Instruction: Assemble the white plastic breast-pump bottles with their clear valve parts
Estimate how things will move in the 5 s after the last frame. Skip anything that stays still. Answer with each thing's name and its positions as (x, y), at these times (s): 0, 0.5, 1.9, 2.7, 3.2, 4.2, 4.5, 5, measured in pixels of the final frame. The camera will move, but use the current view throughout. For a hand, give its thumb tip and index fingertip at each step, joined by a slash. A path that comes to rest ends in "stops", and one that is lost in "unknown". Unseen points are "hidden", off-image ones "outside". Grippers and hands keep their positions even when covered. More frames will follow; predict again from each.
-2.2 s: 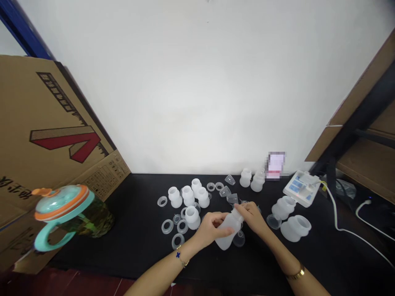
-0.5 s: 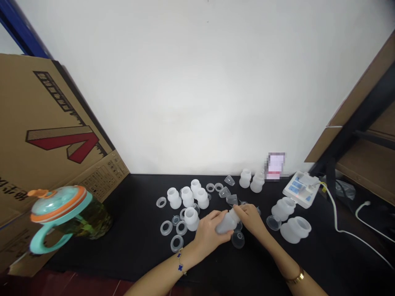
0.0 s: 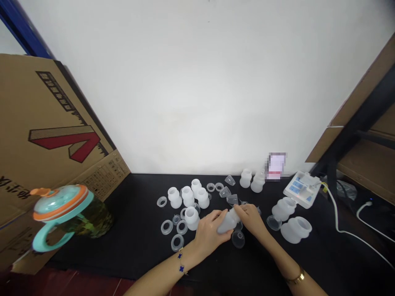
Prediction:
white plastic bottle with collar: (229, 221) (229, 222) (220, 214) (221, 216) (220, 214) (221, 216) (222, 217) (224, 220)
clear plastic bottle cap: hidden hidden (247, 211) (247, 211) (242, 207) (238, 193) stops
left hand: (228, 229)/(229, 210) (230, 229)/(230, 210) (221, 212)/(220, 203) (221, 213)/(220, 203) (221, 211)/(220, 202) (222, 214)/(220, 204) (224, 216)/(221, 206) (226, 219)/(225, 207)
right hand: (235, 205)/(245, 216) (234, 203)/(245, 218) (224, 217)/(222, 218) (246, 214)/(240, 202) (243, 211)/(237, 199) (238, 198)/(240, 189) (241, 195)/(239, 189) (246, 193)/(237, 187)

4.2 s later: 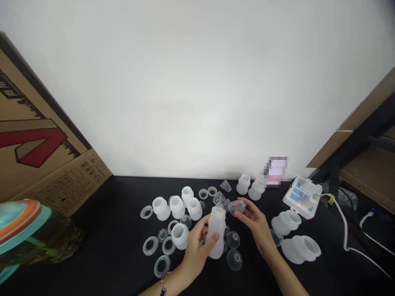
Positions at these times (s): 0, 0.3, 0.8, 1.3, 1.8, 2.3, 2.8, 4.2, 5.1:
left hand: (217, 232)/(215, 217) (219, 234)/(217, 218) (222, 238)/(220, 221) (224, 237)/(221, 222) (219, 233)/(218, 219) (218, 232)/(218, 219) (222, 237)/(219, 220) (227, 242)/(223, 224) (226, 242)/(223, 225)
right hand: (236, 211)/(238, 199) (240, 208)/(237, 199) (245, 204)/(235, 196) (244, 203)/(233, 201) (243, 204)/(236, 197) (243, 205)/(238, 195) (245, 204)/(238, 196) (239, 215)/(237, 202) (236, 217)/(235, 204)

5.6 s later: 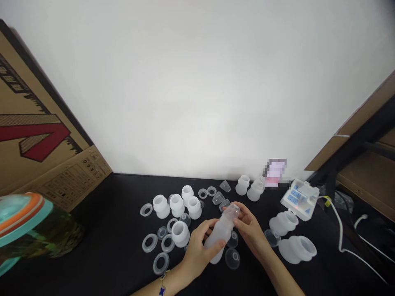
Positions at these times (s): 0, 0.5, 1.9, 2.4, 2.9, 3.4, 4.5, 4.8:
clear plastic bottle cap: (232, 212) hidden (230, 213) (230, 213) (230, 214) (228, 213) (216, 206) (217, 203)
left hand: (224, 239)/(221, 223) (225, 240)/(222, 223) (225, 240)/(222, 223) (225, 240)/(223, 224) (225, 241)/(222, 224) (224, 240)/(218, 212) (218, 238)/(209, 208) (225, 252)/(209, 204)

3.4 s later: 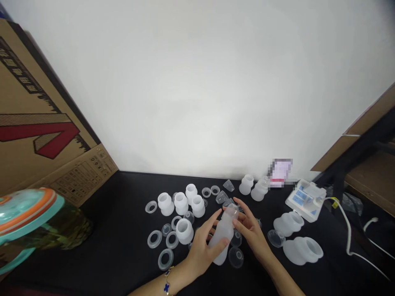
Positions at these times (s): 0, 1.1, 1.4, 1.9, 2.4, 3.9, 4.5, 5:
clear plastic bottle cap: (231, 212) (220, 205) (221, 202) (221, 207) (222, 207) (224, 209) stops
left hand: (228, 239)/(222, 211) (222, 236)/(212, 206) (229, 251)/(212, 203) (235, 270)/(210, 205) (235, 270)/(213, 207) (234, 275)/(216, 208) (236, 284)/(218, 209) (235, 283)/(218, 210)
right hand: (234, 218)/(233, 198) (217, 275)/(228, 205) (219, 267)/(229, 203) (216, 275)/(231, 208) (217, 270)/(228, 212) (217, 273)/(227, 218) stops

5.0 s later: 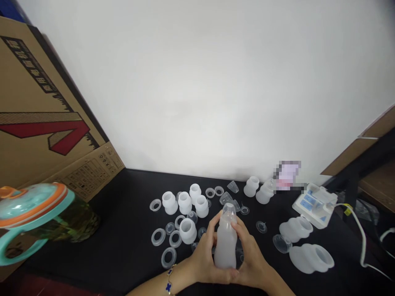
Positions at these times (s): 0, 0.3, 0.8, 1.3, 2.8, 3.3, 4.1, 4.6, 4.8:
white plastic bottle with collar: (226, 241) (226, 241) (226, 241) (225, 242) (224, 241) (224, 240) (224, 239) (227, 238) (237, 230)
clear plastic bottle cap: (229, 212) (229, 212) (228, 213) (228, 213) (228, 212) (228, 212) (228, 211) (233, 209) (246, 202)
left hand: (239, 287)/(222, 211) (239, 289)/(222, 212) (240, 283)/(222, 214) (238, 277)/(221, 214) (236, 270)/(221, 214) (236, 270)/(221, 214) (235, 268)/(220, 213) (232, 275)/(215, 207) (227, 264)/(215, 206)
right hand: (220, 274)/(232, 222) (219, 275)/(231, 222) (219, 271)/(230, 222) (220, 270)/(232, 226) (219, 267)/(232, 223) (220, 263)/(232, 222) (221, 265)/(233, 221) (220, 266)/(237, 218) (226, 250)/(250, 209)

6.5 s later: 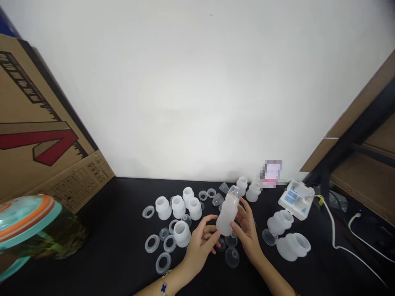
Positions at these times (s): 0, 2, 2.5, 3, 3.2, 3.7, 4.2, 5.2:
white plastic bottle with collar: (228, 214) hidden hidden hidden (254, 199) (254, 198) stops
clear plastic bottle cap: (234, 193) hidden hidden hidden (257, 191) (256, 191) stops
left hand: (220, 230)/(217, 218) (224, 239)/(225, 228) (226, 248)/(230, 243) (227, 251)/(233, 249) (227, 251)/(233, 249) (227, 252)/(232, 251) stops

